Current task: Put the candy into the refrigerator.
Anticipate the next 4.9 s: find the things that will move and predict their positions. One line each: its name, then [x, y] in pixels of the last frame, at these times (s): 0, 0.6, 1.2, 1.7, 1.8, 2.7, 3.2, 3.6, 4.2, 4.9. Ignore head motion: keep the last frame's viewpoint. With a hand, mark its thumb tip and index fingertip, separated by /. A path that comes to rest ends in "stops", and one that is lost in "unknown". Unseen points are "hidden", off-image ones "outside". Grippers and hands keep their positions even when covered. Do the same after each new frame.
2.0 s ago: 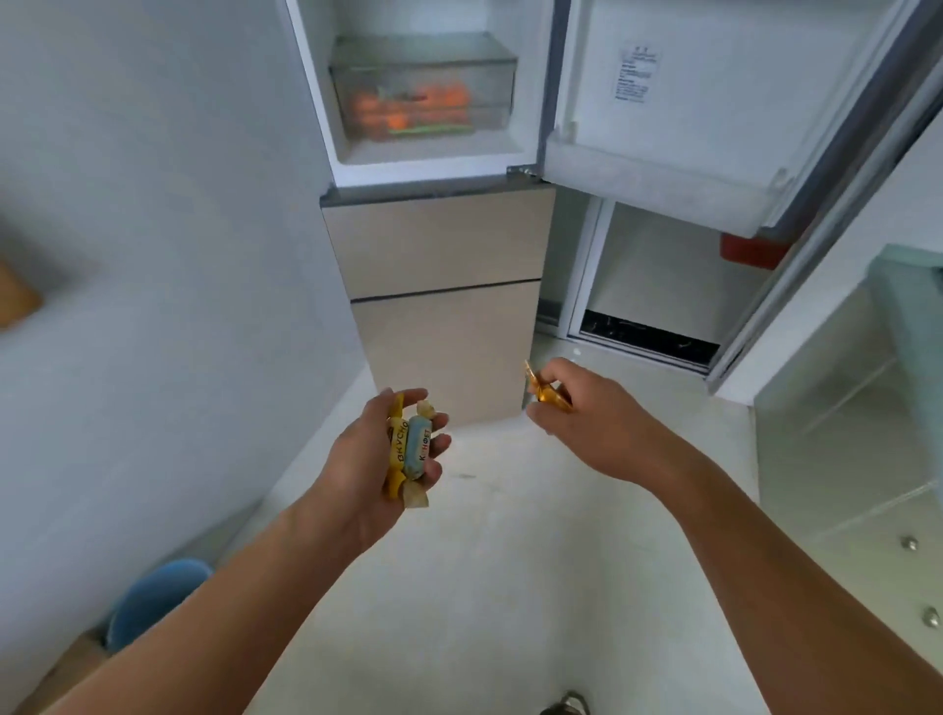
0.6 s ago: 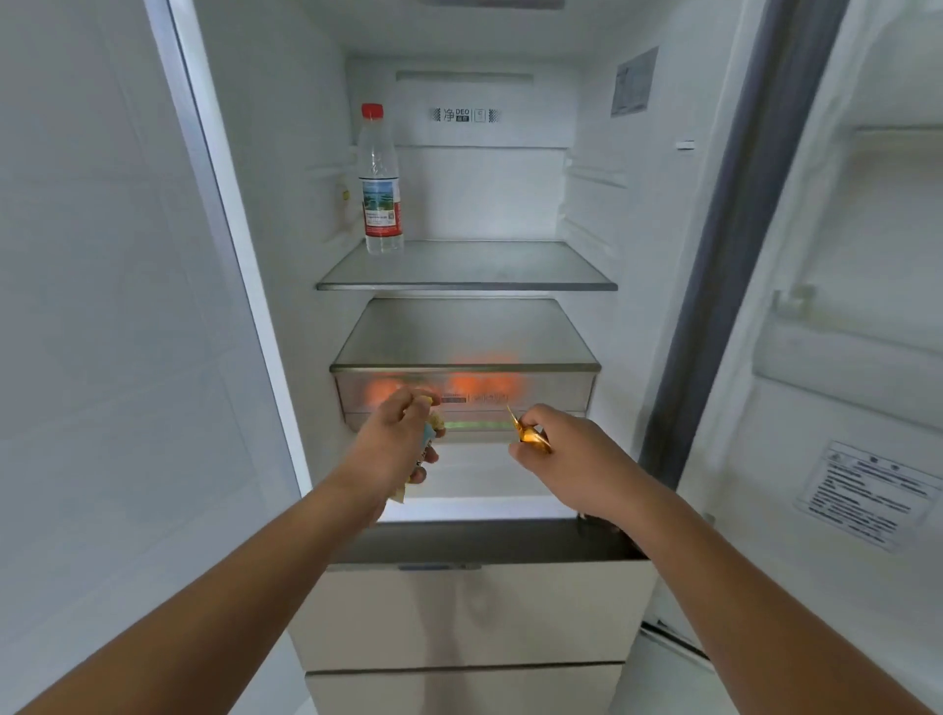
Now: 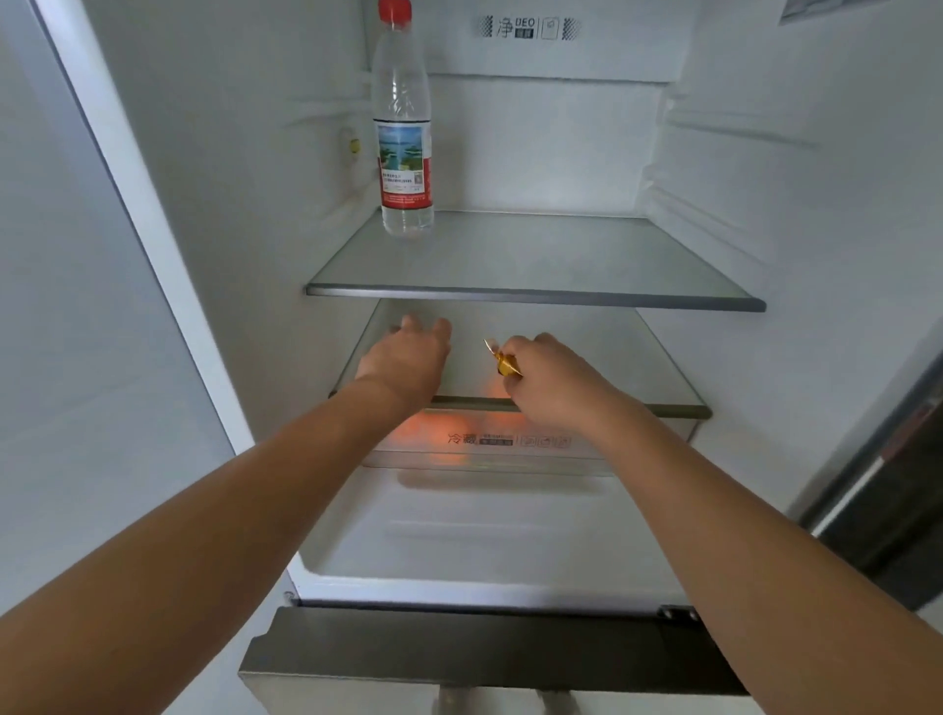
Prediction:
yellow and blue wrapped candies: hidden hidden [411, 353] [381, 344] [381, 344] [381, 344] [381, 344] hidden hidden hidden
gold wrapped candy: [504, 363] [476, 355] [441, 349] [411, 341] [412, 339] [412, 339] [412, 339] hidden hidden hidden
left hand: [434, 346]/[432, 335] [417, 346]/[410, 325] [397, 381]/[381, 339] [386, 383]/[372, 349] [384, 385]/[375, 352] [512, 706]/[504, 604] outside unknown
right hand: [510, 373]/[507, 364] [476, 360]/[488, 352] [438, 364]/[449, 366] [403, 350]/[416, 351] [418, 358]/[427, 338] outside/[702, 708] unknown

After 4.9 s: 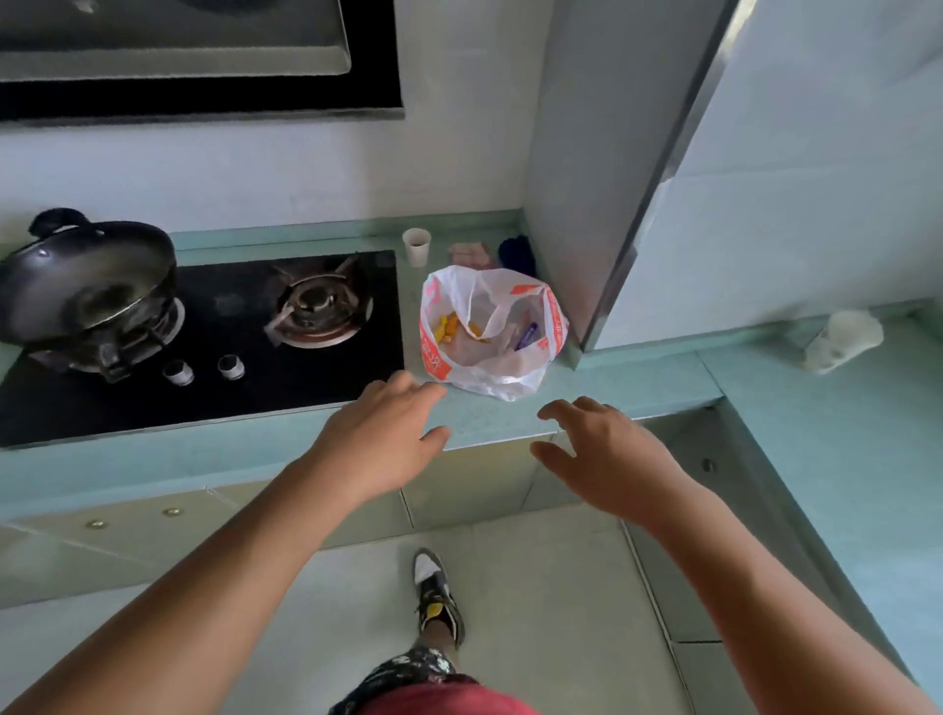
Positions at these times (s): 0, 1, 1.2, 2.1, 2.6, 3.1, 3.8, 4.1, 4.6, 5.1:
yellow and orange wrapped candies: [446, 327] [446, 327] [446, 327] [444, 313] [443, 304] [441, 298] [465, 302] [466, 314] [465, 319] [437, 265]
gold wrapped candy: [474, 329] [474, 329] [474, 329] [474, 329] hidden hidden [509, 287] [526, 284] [527, 263] [493, 246]
white and red plastic bag: [491, 332] [493, 324] [490, 322] [487, 329] [496, 324] [494, 336] [485, 334] [483, 339] [490, 310] [490, 310]
left hand: [450, 421]/[445, 382] [455, 322]/[454, 323] [449, 330]/[452, 326] [444, 332]/[447, 334] [455, 299]/[449, 304] [452, 300]/[453, 302] [461, 312]/[463, 311] [469, 323]/[462, 319] [479, 300]/[480, 302] [450, 278]/[455, 268]
right hand: [531, 441]/[539, 407] [516, 336]/[510, 336] [501, 319]/[486, 299] [498, 288]/[490, 279] [478, 323]/[477, 314] [479, 308]/[478, 311] [508, 283]/[499, 277] [521, 277]/[518, 280] [523, 263]/[529, 264] [485, 241]/[488, 243]

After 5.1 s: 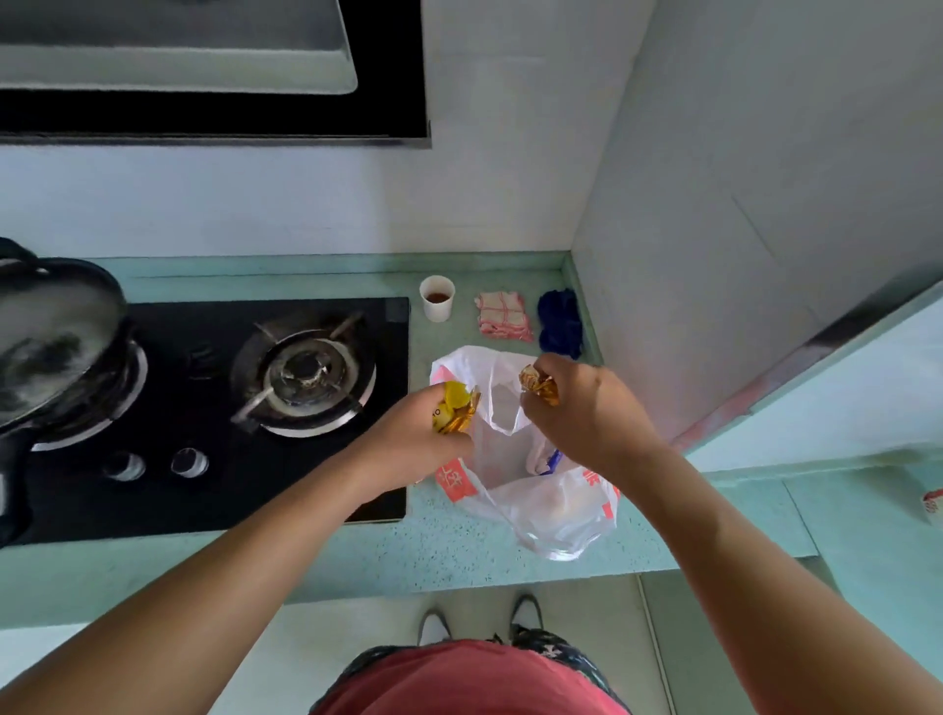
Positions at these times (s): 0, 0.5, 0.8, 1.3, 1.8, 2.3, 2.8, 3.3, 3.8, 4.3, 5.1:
yellow and orange wrapped candies: [455, 408] [337, 508] outside hidden hidden hidden hidden hidden hidden hidden hidden
gold wrapped candy: [539, 385] [460, 441] [347, 650] hidden hidden hidden hidden hidden hidden hidden hidden
left hand: [472, 444]/[480, 422] [347, 544]/[328, 542] outside unknown
right hand: [529, 385]/[533, 381] [452, 436]/[459, 430] [335, 645]/[373, 637] unknown

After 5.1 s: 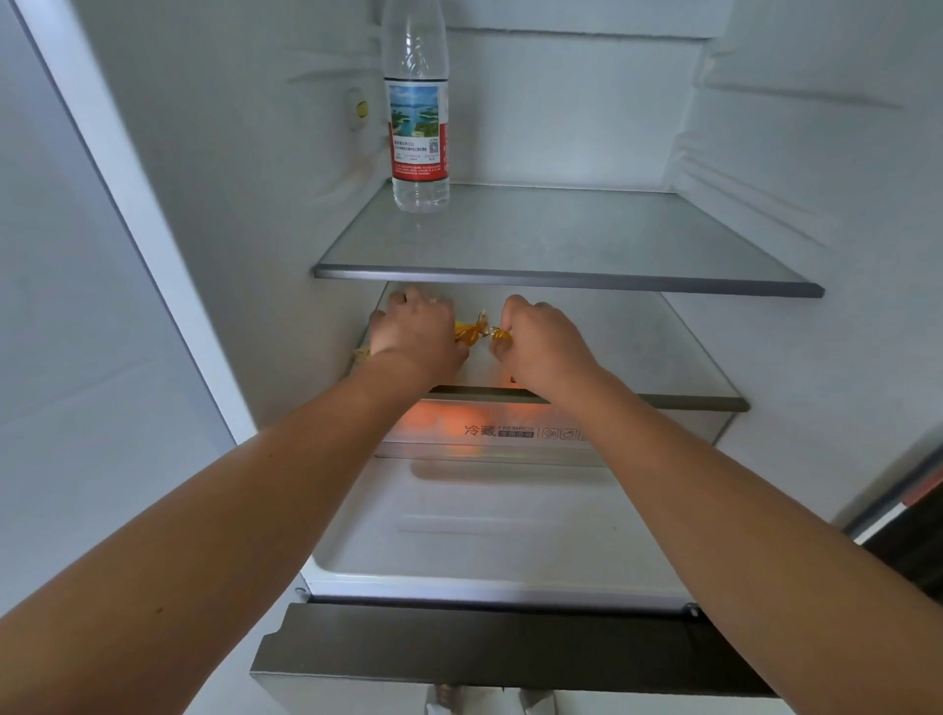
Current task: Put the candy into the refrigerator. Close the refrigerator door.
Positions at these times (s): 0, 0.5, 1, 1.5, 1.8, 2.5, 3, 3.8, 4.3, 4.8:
yellow and orange wrapped candies: [469, 332] [447, 332] [430, 336] stops
gold wrapped candy: [501, 335] [478, 340] [463, 334] stops
left hand: [462, 339]/[434, 318] [451, 371]/[425, 316] [436, 407]/[405, 348] [429, 455]/[420, 409] [439, 586]/[441, 480] unknown
right hand: [496, 336]/[510, 330] [481, 338]/[472, 318] [468, 341]/[468, 314] [554, 463]/[559, 425] [603, 618]/[602, 525] unknown

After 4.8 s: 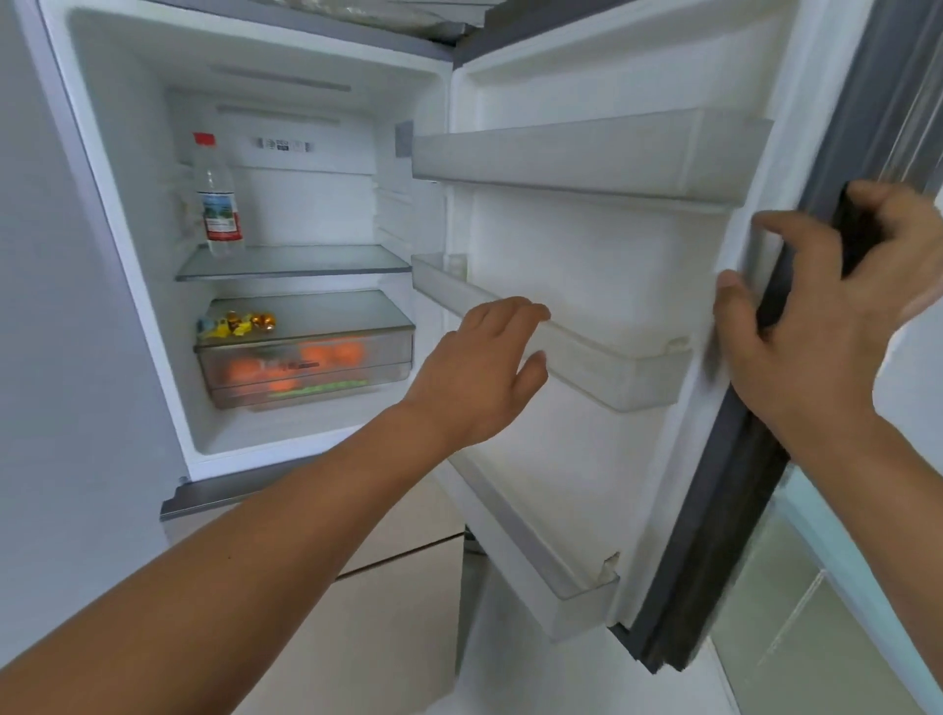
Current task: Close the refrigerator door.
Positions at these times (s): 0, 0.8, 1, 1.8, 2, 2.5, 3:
upper refrigerator door: [619, 310] [395, 309] [287, 314] [214, 233] [220, 224] [226, 231] [224, 242]
left hand: [538, 353]/[541, 312] [284, 371]/[288, 312] [212, 390]/[191, 289] [106, 323]/[67, 276] [111, 317]/[46, 268] [131, 337]/[106, 310] [52, 363]/[15, 338]
right hand: [740, 264]/[779, 210] [342, 252]/[323, 215] [220, 246]/[195, 221] [3, 200]/outside [36, 238]/outside [80, 238]/[48, 170] [76, 268]/[51, 226]

